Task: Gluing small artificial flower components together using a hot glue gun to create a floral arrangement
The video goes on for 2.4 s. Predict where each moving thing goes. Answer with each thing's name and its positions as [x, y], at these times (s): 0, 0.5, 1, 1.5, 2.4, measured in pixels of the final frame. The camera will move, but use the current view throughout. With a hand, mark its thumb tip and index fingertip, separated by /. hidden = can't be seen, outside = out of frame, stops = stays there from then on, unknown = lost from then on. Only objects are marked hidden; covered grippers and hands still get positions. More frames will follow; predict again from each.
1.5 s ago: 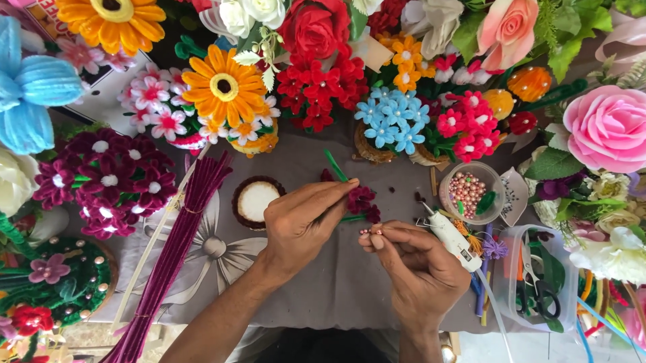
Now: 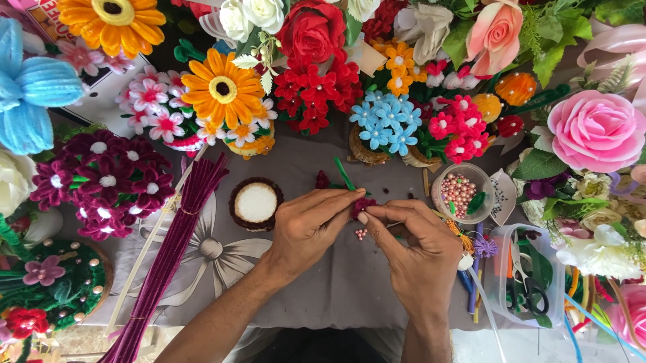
right hand: [362, 219]/[368, 208] [372, 217]/[381, 207] [370, 214]/[374, 209] [371, 211]/[373, 207] [372, 210]/[378, 210]

